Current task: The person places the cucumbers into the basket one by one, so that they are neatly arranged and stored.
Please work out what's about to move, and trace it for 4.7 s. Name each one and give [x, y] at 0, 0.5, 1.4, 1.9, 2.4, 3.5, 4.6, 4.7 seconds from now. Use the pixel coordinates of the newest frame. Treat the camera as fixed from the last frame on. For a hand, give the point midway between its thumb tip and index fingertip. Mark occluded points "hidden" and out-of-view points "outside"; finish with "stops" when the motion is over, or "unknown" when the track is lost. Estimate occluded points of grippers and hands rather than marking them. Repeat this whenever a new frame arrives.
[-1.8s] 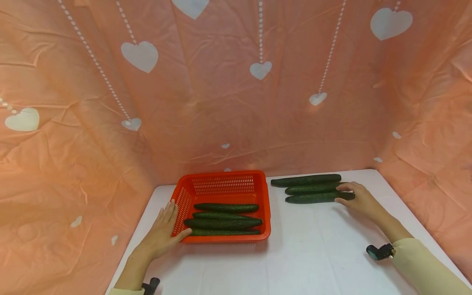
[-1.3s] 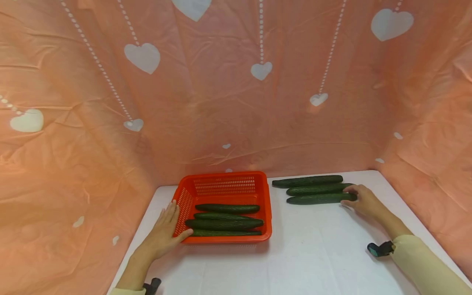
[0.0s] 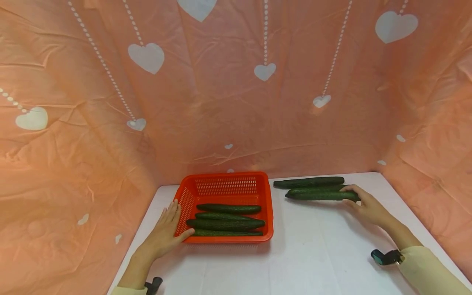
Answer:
dark green cucumber: [323, 196] [309, 183] [259, 184] [242, 187] [231, 190] [223, 196] [230, 198] [230, 198]
right hand: [339, 196] [326, 185] [274, 184] [256, 186] [242, 187] [233, 193] [277, 180] [285, 179]

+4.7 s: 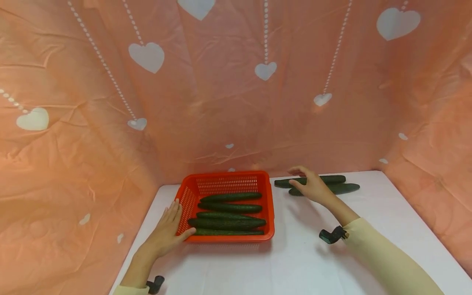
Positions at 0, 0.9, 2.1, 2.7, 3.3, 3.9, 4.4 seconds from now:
dark green cucumber: [329, 189] [329, 189] [323, 192] [322, 190] [311, 182] [277, 181] [256, 184]
right hand: [286, 178] [330, 184] [339, 195] [337, 191] [327, 183] [292, 181] [271, 182]

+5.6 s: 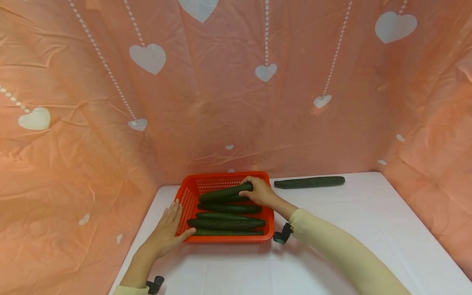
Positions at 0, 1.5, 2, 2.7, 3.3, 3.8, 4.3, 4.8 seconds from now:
right hand: [236, 190] [249, 179] [283, 174] [314, 178] [324, 182] [323, 188] [325, 186] [329, 179]

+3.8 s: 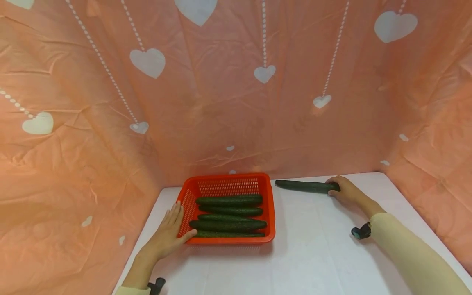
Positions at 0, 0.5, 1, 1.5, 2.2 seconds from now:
dark green cucumber: [308, 187] [310, 184] [313, 175] [297, 175] [258, 184]
right hand: [325, 189] [327, 187] [330, 179] [316, 178] [279, 185]

